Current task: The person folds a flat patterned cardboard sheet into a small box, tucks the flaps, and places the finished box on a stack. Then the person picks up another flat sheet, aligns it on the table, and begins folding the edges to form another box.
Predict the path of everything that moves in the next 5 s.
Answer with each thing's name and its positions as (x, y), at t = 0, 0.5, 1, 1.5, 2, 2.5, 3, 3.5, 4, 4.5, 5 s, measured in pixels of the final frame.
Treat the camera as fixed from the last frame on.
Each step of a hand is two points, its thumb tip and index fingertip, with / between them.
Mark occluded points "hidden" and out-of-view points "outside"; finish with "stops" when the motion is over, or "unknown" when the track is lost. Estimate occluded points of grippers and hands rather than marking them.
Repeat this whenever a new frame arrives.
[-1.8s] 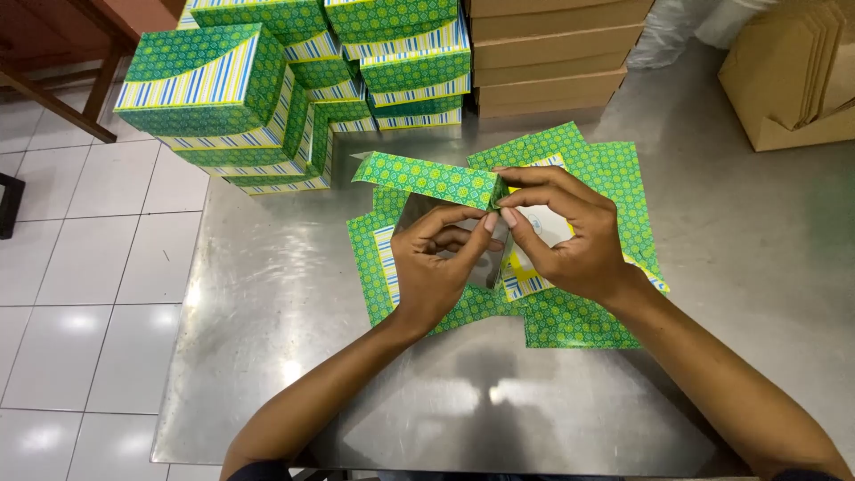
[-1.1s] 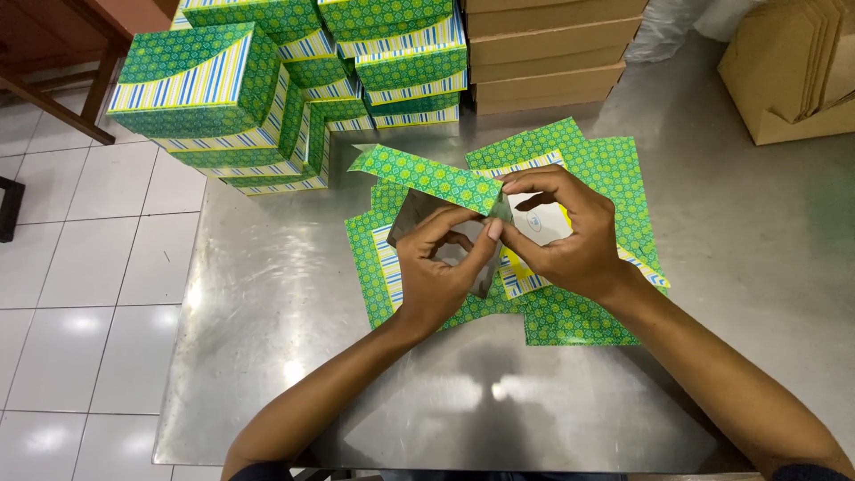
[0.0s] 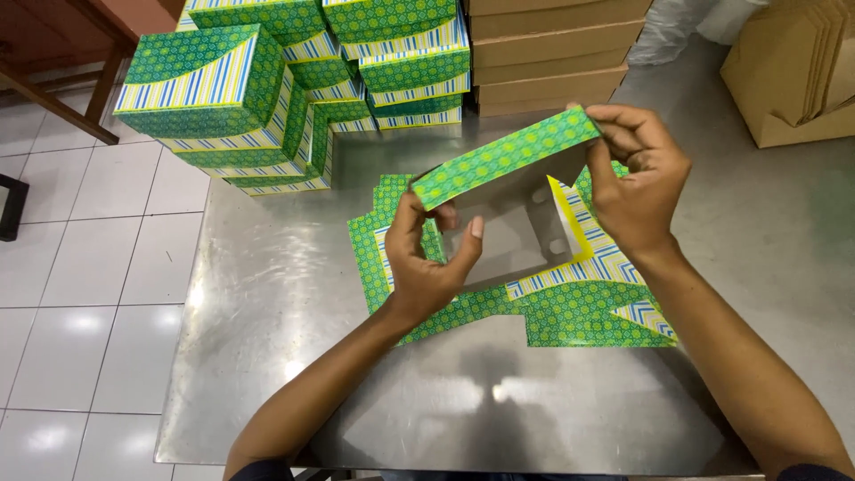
small green patterned box: (500, 207) (509, 204) (532, 205) (535, 206) (533, 206) (528, 204) (527, 203) (529, 200) (545, 198) (533, 238) (568, 230)
left hand: (476, 221)/(448, 219) (445, 194)/(441, 188) (484, 210)/(493, 192) (490, 210)/(482, 199) (486, 214)/(477, 201) (488, 217)/(472, 203) (489, 214)/(485, 202) (493, 215)/(484, 201) (483, 208)/(474, 194) (450, 190)/(441, 185) (532, 282)/(487, 205)
right hand: (592, 134)/(590, 105) (569, 169)/(573, 133) (521, 207)/(527, 210) (524, 190)/(529, 184) (516, 195)/(517, 191) (509, 208)/(508, 203) (510, 204)/(506, 198) (507, 211)/(499, 203) (506, 218)/(485, 201) (648, 256)/(646, 204) (628, 240)/(633, 203)

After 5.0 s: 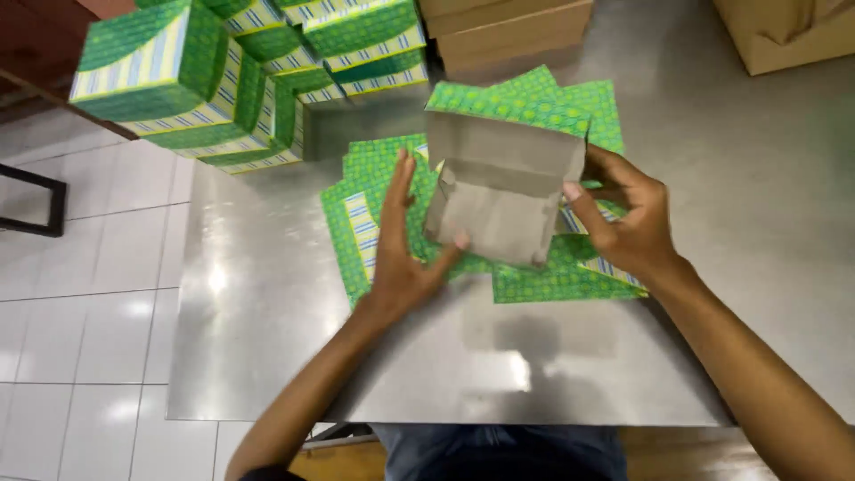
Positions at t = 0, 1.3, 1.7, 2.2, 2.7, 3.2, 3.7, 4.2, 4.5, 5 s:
small green patterned box: (501, 180) (464, 195) (464, 189) (448, 200) (440, 203) (441, 201) (471, 206) (472, 204) (473, 214) (463, 218)
left hand: (465, 236)/(409, 160) (478, 280)/(382, 204) (473, 278)/(366, 211) (471, 282)/(405, 215) (468, 275)/(403, 209) (463, 274)/(398, 204) (417, 230)/(395, 203) (414, 236)/(431, 198) (436, 246)/(433, 213) (454, 270)/(430, 208)
right hand: (569, 186)/(573, 147) (529, 226)/(537, 195) (539, 222)/(549, 188) (508, 232)/(507, 194) (509, 240)/(489, 211) (509, 239)/(486, 217) (544, 209)/(517, 179) (501, 235)/(503, 172) (503, 238)/(500, 181) (488, 262)/(494, 188)

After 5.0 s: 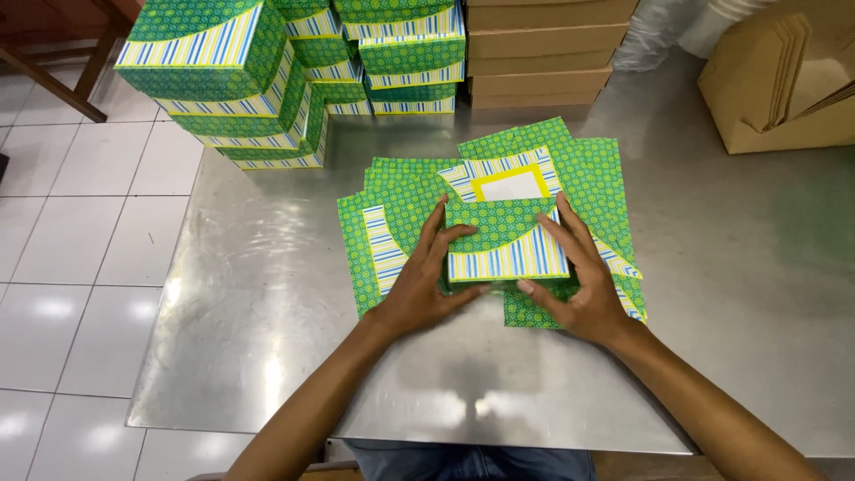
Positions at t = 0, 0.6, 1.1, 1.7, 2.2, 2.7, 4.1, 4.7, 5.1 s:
small green patterned box: (505, 242) (410, 139) (377, 123) (367, 118) (375, 122) (400, 114) (399, 117) (370, 122) (370, 122)
flat green patterned cardboard sheet with plain back: (505, 191) (505, 191) (505, 191) (505, 191) (505, 191) (505, 191) (505, 191) (457, 203) (506, 240)
pile of flat green patterned sheets: (529, 313) (529, 313) (529, 313) (529, 313) (529, 313) (529, 313) (529, 313) (528, 294) (564, 331)
left hand: (490, 290)/(476, 228) (393, 176)/(366, 127) (386, 173)/(364, 109) (400, 187)/(375, 117) (361, 175)/(328, 116) (376, 157)/(313, 98) (358, 165)/(333, 119) (414, 171)/(397, 131) (448, 199)/(432, 160)
right hand: (523, 285)/(537, 218) (444, 176)/(443, 131) (401, 147)/(395, 111) (402, 146)/(385, 111) (411, 149)/(395, 117) (389, 147)/(377, 114) (387, 149)/(369, 121) (485, 175)/(468, 150) (538, 214)/(562, 176)

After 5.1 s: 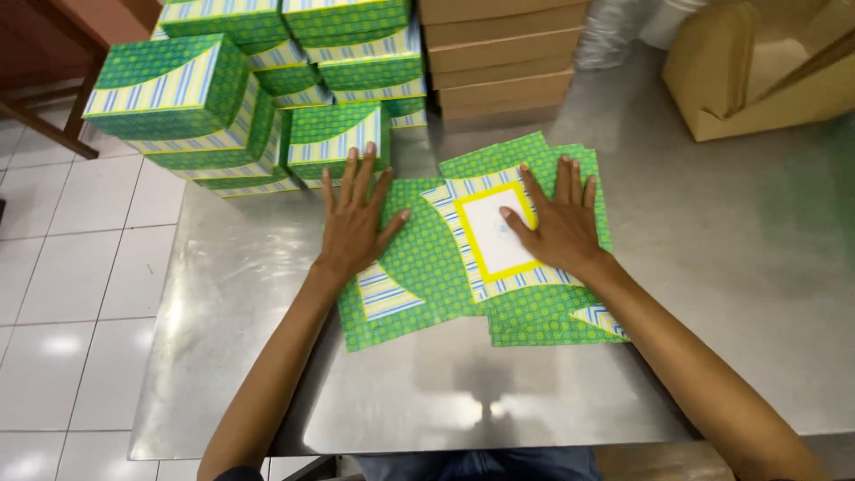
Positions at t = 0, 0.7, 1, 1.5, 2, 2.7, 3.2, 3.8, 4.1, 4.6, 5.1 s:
flat green patterned cardboard sheet with plain back: (465, 247) (492, 286) (488, 288) (490, 271) (494, 247) (548, 224) (515, 318) (505, 315) (505, 318) stops
pile of flat green patterned sheets: (532, 330) (565, 373) (525, 198) stops
left hand: (412, 209)/(394, 173) (478, 325)/(449, 236) (471, 320)/(449, 220) (431, 234)/(430, 227) (430, 205)/(430, 190) (480, 296)/(495, 286) (474, 392)/(482, 355) (502, 360)/(479, 293) (475, 343)/(450, 282) (410, 333)/(389, 281) (414, 330)/(384, 278)
right hand: (504, 212)/(524, 171) (544, 239)/(568, 185) (576, 216)/(593, 174) (608, 225)/(600, 198) (643, 173)/(633, 149) (753, 253)/(700, 211) (685, 296)/(636, 268) (550, 324)/(553, 273) (583, 312)/(593, 262) (520, 318)/(525, 267) (525, 307)/(546, 260)

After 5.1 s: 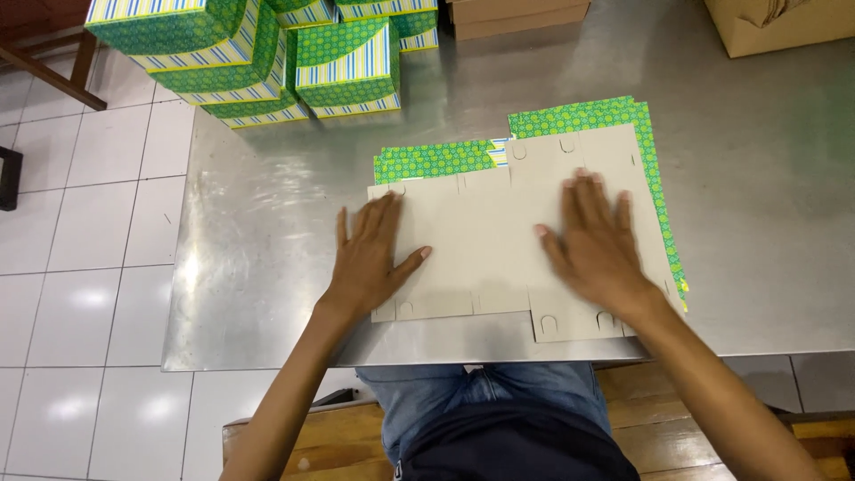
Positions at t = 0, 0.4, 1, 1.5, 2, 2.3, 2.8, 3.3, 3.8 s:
flat green patterned cardboard sheet with plain back: (514, 240) (515, 242) (488, 237) (474, 228) (513, 216) (518, 223) (498, 233) (499, 237) (509, 235)
left hand: (430, 249)/(402, 200) (409, 265)/(365, 221) (391, 191)/(401, 142) (480, 60)/(552, 68) (528, 288)/(492, 232) (505, 311)/(495, 246) (479, 321)/(472, 251) (428, 247)/(384, 210) (516, 282)/(495, 217)
right hand: (541, 231)/(565, 188) (558, 226)/(586, 184) (555, 224)/(596, 120) (549, 230)/(549, 240) (560, 330)/(550, 347) (524, 281)/(508, 274) (518, 253)/(494, 219) (562, 249)/(545, 213) (621, 219)/(616, 189)

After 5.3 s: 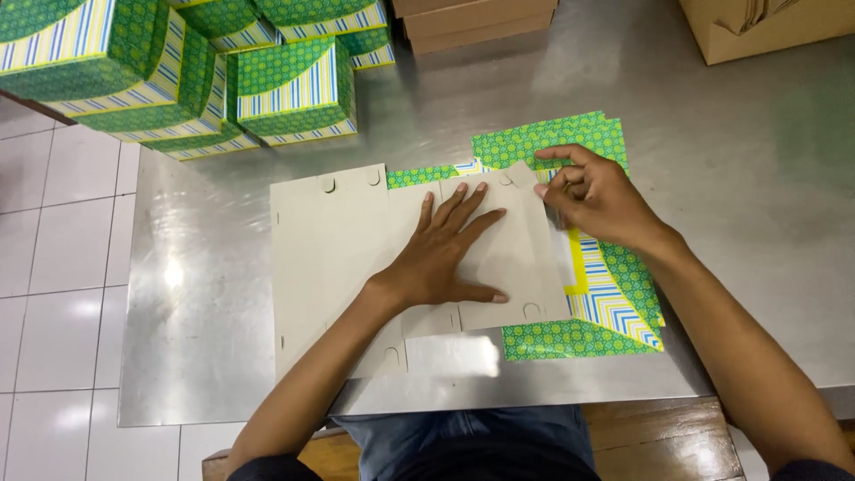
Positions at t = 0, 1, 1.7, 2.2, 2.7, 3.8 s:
flat green patterned cardboard sheet with plain back: (417, 261) (397, 266) (389, 265) (383, 266) stops
left hand: (504, 304)/(503, 213) (505, 310)/(501, 222) (499, 308)/(494, 221) (492, 306)/(489, 222) (485, 305)/(487, 218) (486, 307)/(484, 216)
right hand: (547, 193)/(535, 156) (520, 195)/(519, 172) (507, 253)/(501, 185) (505, 321)/(492, 197) (511, 283)/(500, 182) (506, 239)/(502, 164)

